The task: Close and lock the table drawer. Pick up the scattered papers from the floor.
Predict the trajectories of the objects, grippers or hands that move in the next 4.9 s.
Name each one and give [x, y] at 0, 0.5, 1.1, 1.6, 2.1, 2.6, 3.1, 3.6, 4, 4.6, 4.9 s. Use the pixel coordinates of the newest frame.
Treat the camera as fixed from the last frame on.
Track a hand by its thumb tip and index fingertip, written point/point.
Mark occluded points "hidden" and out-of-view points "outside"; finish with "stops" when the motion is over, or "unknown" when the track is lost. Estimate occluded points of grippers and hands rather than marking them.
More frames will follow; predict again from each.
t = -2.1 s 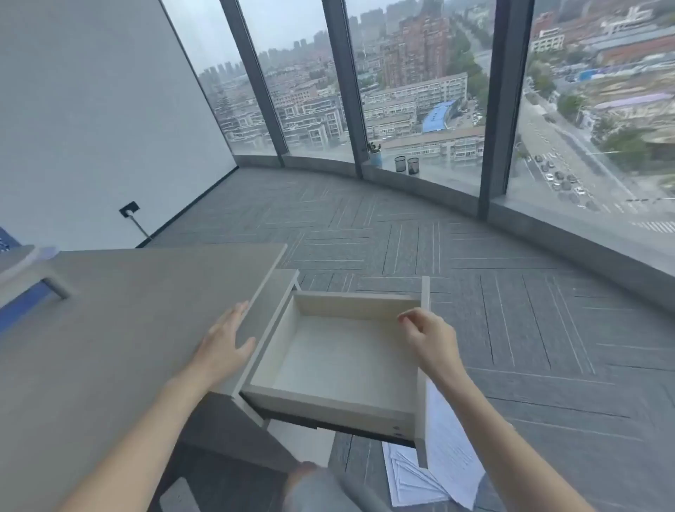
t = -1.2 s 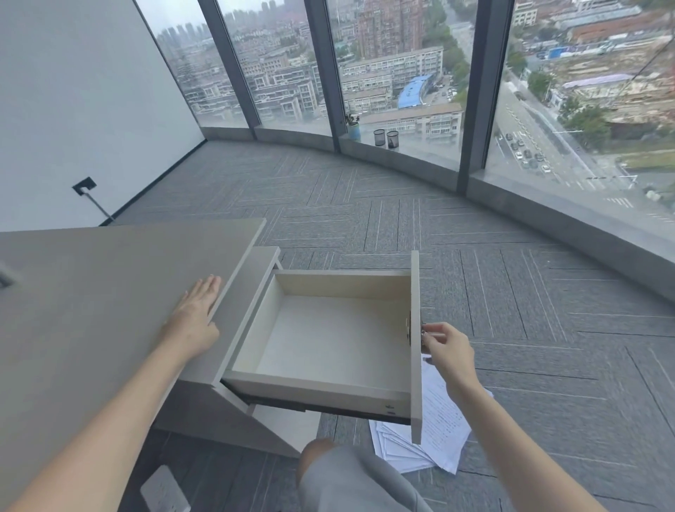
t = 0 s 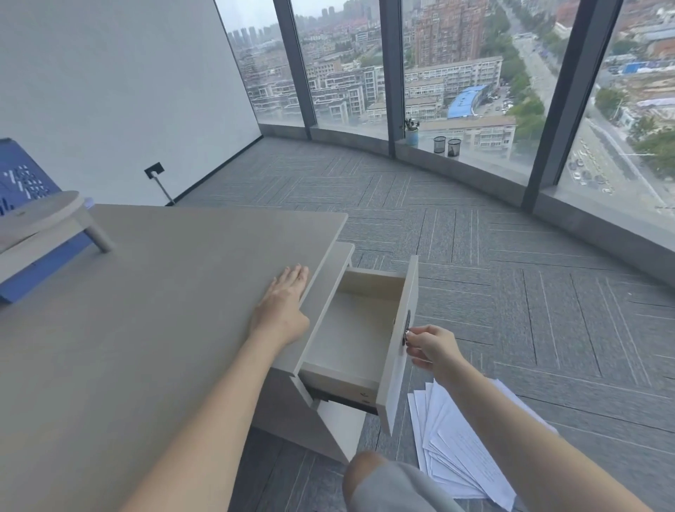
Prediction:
light wooden desk drawer: [364, 336] [352, 329] [335, 324] [331, 325] [330, 329] [333, 318] stops
small silver drawer key: [407, 338] [370, 329] [339, 325] [333, 323] stops
left hand: [290, 310]/[301, 261] [289, 309]/[300, 260] [288, 308]/[301, 260] [289, 309]/[302, 260] [290, 309]/[301, 259] [288, 309]/[301, 259] [288, 309]/[301, 259] [312, 307]/[312, 279] [387, 340]/[394, 326] [433, 372]/[430, 362] [424, 385]/[421, 378]
right hand: [409, 338]/[409, 335] [372, 330]/[373, 328] [340, 326]/[340, 323] [333, 325]/[333, 323] [338, 324]/[334, 330] [338, 323]/[345, 329] [338, 321]/[338, 319] [364, 321]/[364, 318] [467, 357]/[465, 360] [524, 367]/[519, 370] [498, 377]/[499, 380]

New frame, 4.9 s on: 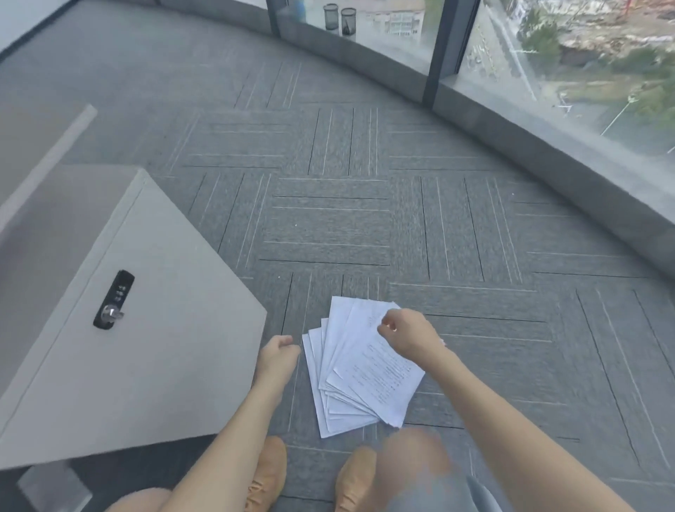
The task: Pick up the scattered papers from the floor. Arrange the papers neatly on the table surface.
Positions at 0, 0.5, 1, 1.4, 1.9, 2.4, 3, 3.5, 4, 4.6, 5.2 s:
stack of printed white papers: [364, 364] [364, 364] [364, 364] [350, 338] [347, 339] [345, 335] [305, 243] hidden hidden hidden hidden
left hand: [295, 351]/[295, 339] [314, 361]/[312, 355] [315, 369]/[306, 363] [324, 366]/[319, 368] [339, 370]/[326, 360] [335, 365]/[331, 350] [297, 262]/[298, 246] unknown
right hand: [381, 325]/[384, 325] [379, 347]/[389, 343] [390, 367]/[406, 355] [376, 366]/[389, 349] [372, 366]/[384, 347] [379, 354]/[401, 347] [390, 267]/[393, 242] unknown

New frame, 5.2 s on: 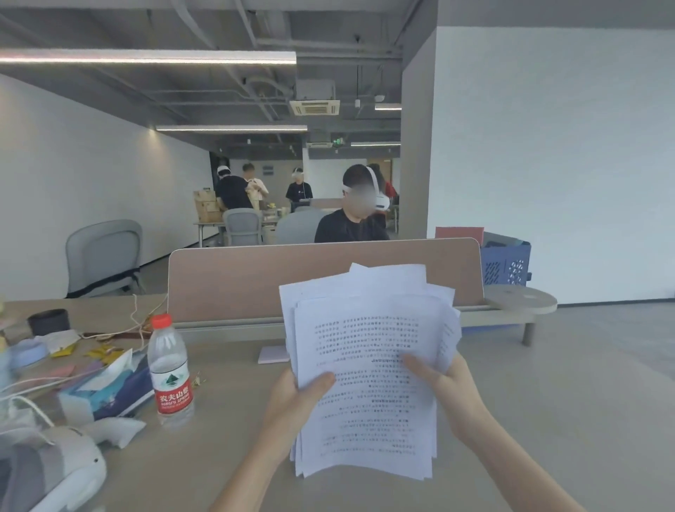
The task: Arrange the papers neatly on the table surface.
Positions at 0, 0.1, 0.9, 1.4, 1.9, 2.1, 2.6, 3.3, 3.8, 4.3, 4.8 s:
stack of printed white papers: [367, 372] [370, 376] [363, 384] [367, 385] [369, 388] [369, 391] [365, 386] [368, 371] [371, 377] [416, 399] [504, 421]
left hand: [334, 376]/[331, 362] [339, 375]/[334, 357] [337, 361]/[333, 347] [340, 360]/[336, 344] [343, 362]/[339, 349] [342, 365]/[340, 353] [345, 399]/[340, 389] [345, 413]/[344, 411] [348, 417]/[348, 416] [386, 409]/[400, 414] [456, 417]/[466, 426]
right hand: [403, 357]/[403, 341] [406, 344]/[406, 333] [454, 261]/[428, 280] [446, 257]/[400, 306] [404, 316]/[394, 295] [406, 313]/[399, 284] [397, 382]/[399, 371] [417, 386]/[425, 401] [415, 407]/[414, 413] [468, 421]/[455, 420] [567, 443]/[553, 448]

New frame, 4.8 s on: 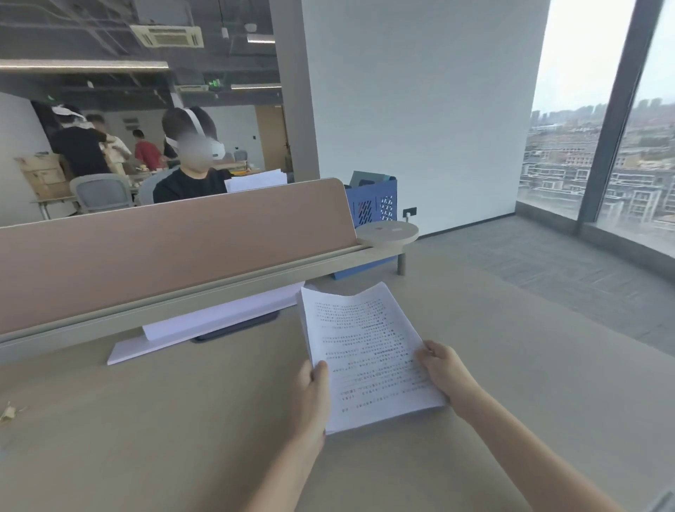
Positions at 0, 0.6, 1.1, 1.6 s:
stack of printed white papers: [367, 355] [444, 335] [446, 312] [442, 307]
left hand: [323, 365]/[334, 371] [409, 344]/[406, 340] [421, 320]/[417, 322] [426, 313]/[417, 315]
right hand: [423, 356]/[414, 363] [495, 333]/[489, 341] [489, 302]/[487, 297] [493, 303]/[482, 299]

